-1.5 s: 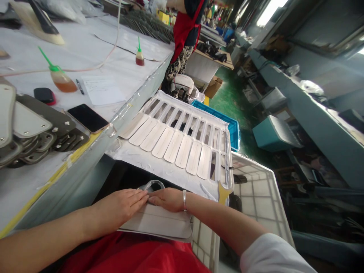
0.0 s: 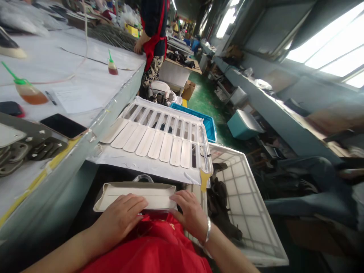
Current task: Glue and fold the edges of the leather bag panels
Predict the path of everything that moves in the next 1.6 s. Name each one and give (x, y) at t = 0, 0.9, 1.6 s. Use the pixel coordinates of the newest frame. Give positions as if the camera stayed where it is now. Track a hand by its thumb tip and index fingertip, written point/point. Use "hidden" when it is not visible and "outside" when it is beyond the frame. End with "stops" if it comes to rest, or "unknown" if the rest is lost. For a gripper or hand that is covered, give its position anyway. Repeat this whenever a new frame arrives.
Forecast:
left hand: (139, 214)/(147, 204) (159, 208)/(159, 213) (160, 204)/(159, 204)
right hand: (170, 208)/(169, 198) (172, 213)/(174, 219) (172, 211)/(177, 216)

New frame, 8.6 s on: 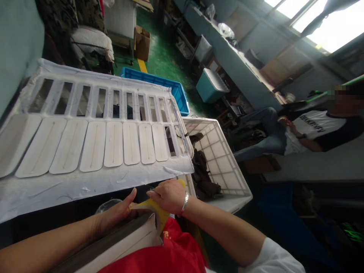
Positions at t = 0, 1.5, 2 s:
gray leather bag piece with cream panel: (111, 243) (104, 259) (102, 258)
yellow plastic scraper: (159, 206) (156, 215) (155, 217)
left hand: (139, 188)/(156, 218) (139, 214)/(148, 221) (139, 218)/(149, 221)
right hand: (148, 193)/(160, 198) (134, 202)/(150, 204) (134, 204)/(149, 206)

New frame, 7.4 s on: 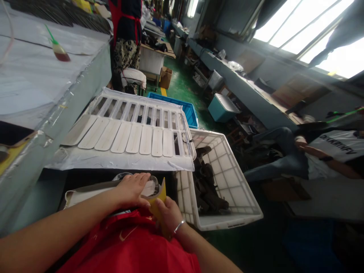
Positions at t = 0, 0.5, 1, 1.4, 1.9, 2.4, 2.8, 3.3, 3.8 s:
gray leather bag piece with cream panel: (108, 192) (115, 185) (114, 187) (113, 186) (106, 195) (106, 193) (106, 195) (104, 201) (99, 196)
yellow plastic scraper: (158, 202) (164, 196) (166, 190) (167, 193) (171, 159) (160, 158) (160, 160) (139, 173) (99, 177)
left hand: (149, 204)/(151, 176) (154, 200)/(156, 175) (157, 195)/(154, 179) (158, 194)/(155, 176) (150, 197)/(151, 178) (152, 195)/(151, 179) (152, 197)/(151, 178) (26, 204)/(45, 188) (35, 196)/(75, 183)
right hand: (155, 197)/(156, 204) (160, 193)/(162, 199) (162, 186)/(165, 188) (163, 187)/(165, 191) (164, 157)/(161, 162) (154, 155)/(151, 161) (153, 157)/(150, 161) (127, 169)/(134, 174) (88, 176)/(93, 173)

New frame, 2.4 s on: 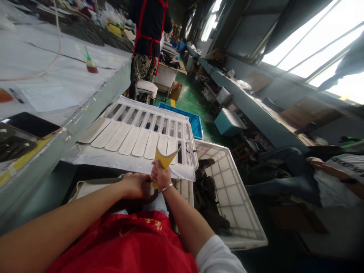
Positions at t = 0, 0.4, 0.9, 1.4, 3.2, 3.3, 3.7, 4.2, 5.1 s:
gray leather bag piece with cream panel: (111, 188) (110, 190) (109, 194) (106, 190) hidden hidden (106, 172) (118, 170) (108, 193)
yellow plastic scraper: (163, 162) (163, 164) (143, 173) (106, 173) (86, 173) (88, 173) (96, 173) (109, 171) (124, 199)
left hand: (151, 197)/(152, 182) (151, 198)/(152, 181) (48, 187)/(63, 176) (54, 182)/(86, 176) unknown
right hand: (157, 159)/(154, 164) (156, 160)/(153, 164) (133, 167)/(138, 174) (98, 170)/(102, 169) (55, 178)/(77, 177) (57, 176)/(79, 176) (67, 181)/(79, 179) (83, 180)/(89, 181) (122, 192)/(124, 195)

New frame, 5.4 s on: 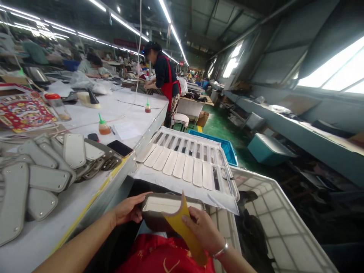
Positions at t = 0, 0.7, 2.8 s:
gray leather bag piece with cream panel: (172, 211) (170, 210) (181, 206)
yellow plastic scraper: (183, 209) (167, 200) (171, 193)
left hand: (147, 197)/(151, 193) (147, 195)/(152, 193) (167, 196)/(167, 190)

